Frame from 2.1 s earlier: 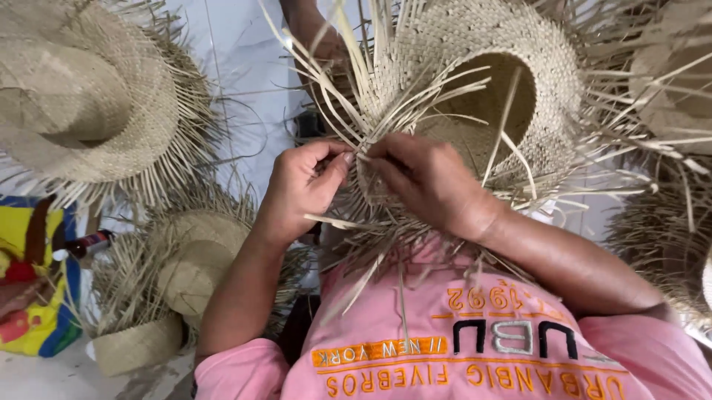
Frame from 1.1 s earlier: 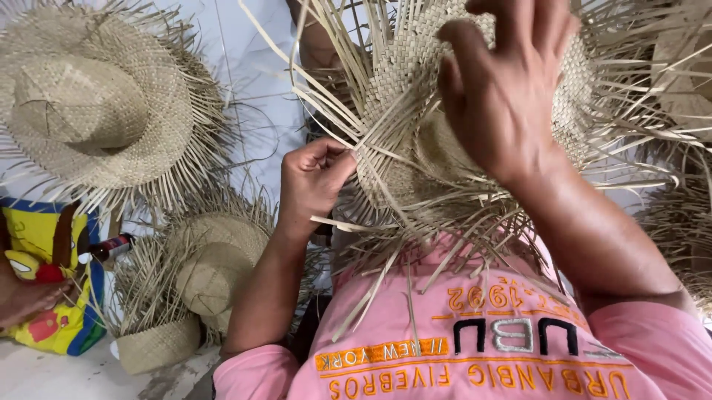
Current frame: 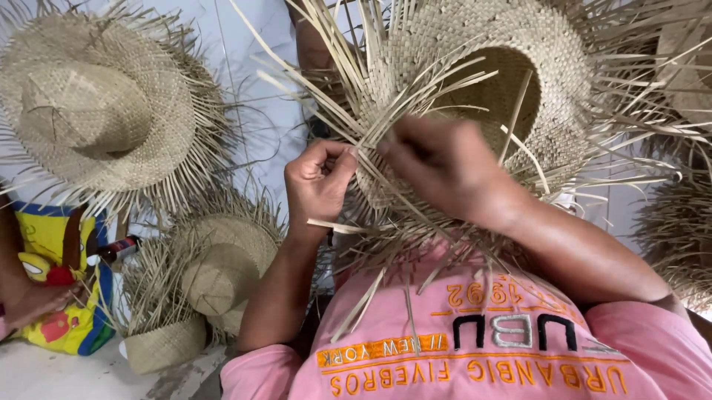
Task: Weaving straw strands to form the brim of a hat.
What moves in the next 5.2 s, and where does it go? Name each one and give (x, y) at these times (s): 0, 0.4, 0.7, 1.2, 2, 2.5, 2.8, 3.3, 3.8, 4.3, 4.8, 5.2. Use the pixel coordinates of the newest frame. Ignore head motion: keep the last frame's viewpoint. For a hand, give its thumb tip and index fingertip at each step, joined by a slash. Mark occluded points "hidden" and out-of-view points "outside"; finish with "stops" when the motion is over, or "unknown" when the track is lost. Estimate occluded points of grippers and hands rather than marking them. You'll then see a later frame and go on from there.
partly woven straw hat with loose strands: (476, 104) (478, 104) (476, 106) (475, 105) (479, 106) (477, 107) (478, 109) (484, 109) (469, 111) (450, 114) (440, 123) (429, 123)
left hand: (356, 154)/(359, 153) (361, 156)/(364, 156) (354, 155)/(359, 158) (360, 169)/(351, 149) (351, 157)/(353, 149) (352, 150)/(353, 164) (357, 152)/(358, 167) (367, 152)/(362, 160) (366, 157)/(356, 146) (362, 159)/(349, 155) (351, 156)/(351, 166) (350, 153)/(347, 187)
right hand: (390, 160)/(397, 172) (376, 175)/(382, 171) (378, 164)/(372, 176) (347, 150)/(337, 142) (370, 169)/(361, 162) (399, 127)/(394, 127) (366, 165)/(376, 159) (365, 124)/(350, 129) (369, 152)/(358, 134) (366, 149)/(362, 146) (409, 187)/(407, 183) (388, 177)/(364, 175)

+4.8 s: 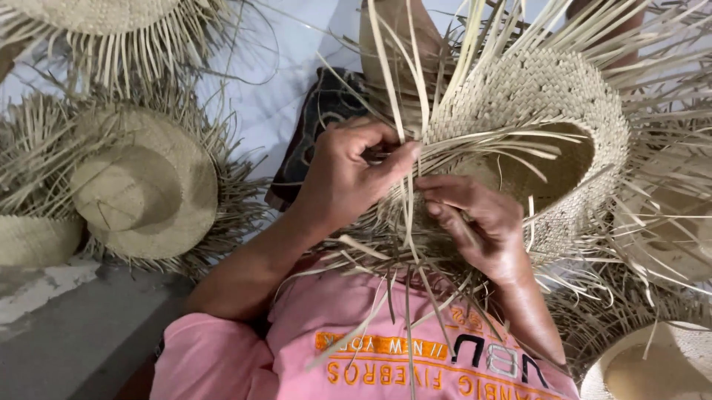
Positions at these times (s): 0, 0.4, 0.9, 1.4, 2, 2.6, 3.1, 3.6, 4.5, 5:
left hand: (415, 145)/(403, 154) (418, 142)/(389, 174) (417, 139)/(383, 173) (430, 159)/(415, 168) (422, 148)/(405, 135) (415, 153)/(412, 143) (416, 146)/(430, 130) (413, 153)/(394, 164) (392, 153)/(399, 149) (404, 156)/(400, 157)
right hand: (434, 200)/(431, 195) (424, 181)/(407, 169) (425, 183)/(415, 172) (491, 222)/(485, 229) (430, 155)/(431, 138) (424, 157)/(441, 136) (430, 158)/(436, 147) (337, 243)/(329, 232) (399, 176)/(405, 178) (431, 144)/(439, 146)

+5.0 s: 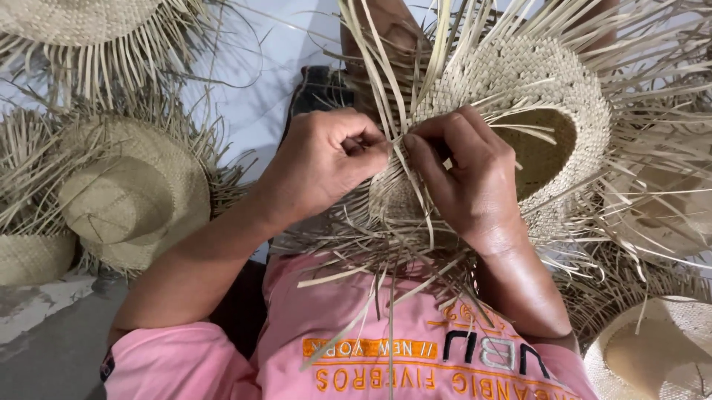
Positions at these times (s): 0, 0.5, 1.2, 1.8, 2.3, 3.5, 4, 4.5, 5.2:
left hand: (385, 156)/(382, 156) (385, 157)/(383, 161) (378, 174)/(391, 153) (394, 151)/(395, 154) (395, 149)/(399, 150) (398, 150)/(395, 153) (407, 151)/(399, 149) (400, 160)/(404, 136) (408, 153)/(399, 148)
right hand: (411, 143)/(419, 144) (527, 83)/(535, 82) (400, 171)/(400, 152) (434, 180)/(438, 183) (424, 150)/(407, 161) (420, 174)/(419, 171) (462, 136)/(447, 125) (416, 152)/(411, 133) (430, 196)/(431, 187)

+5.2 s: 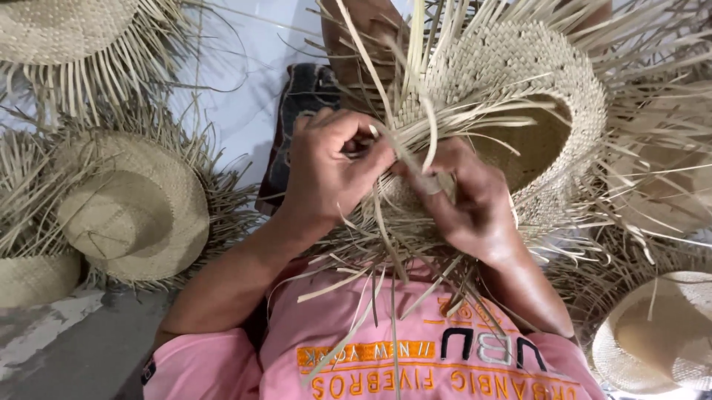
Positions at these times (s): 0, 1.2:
left hand: (394, 148)/(384, 143) (392, 144)/(407, 132)
right hand: (420, 190)/(420, 182) (403, 142)/(414, 118)

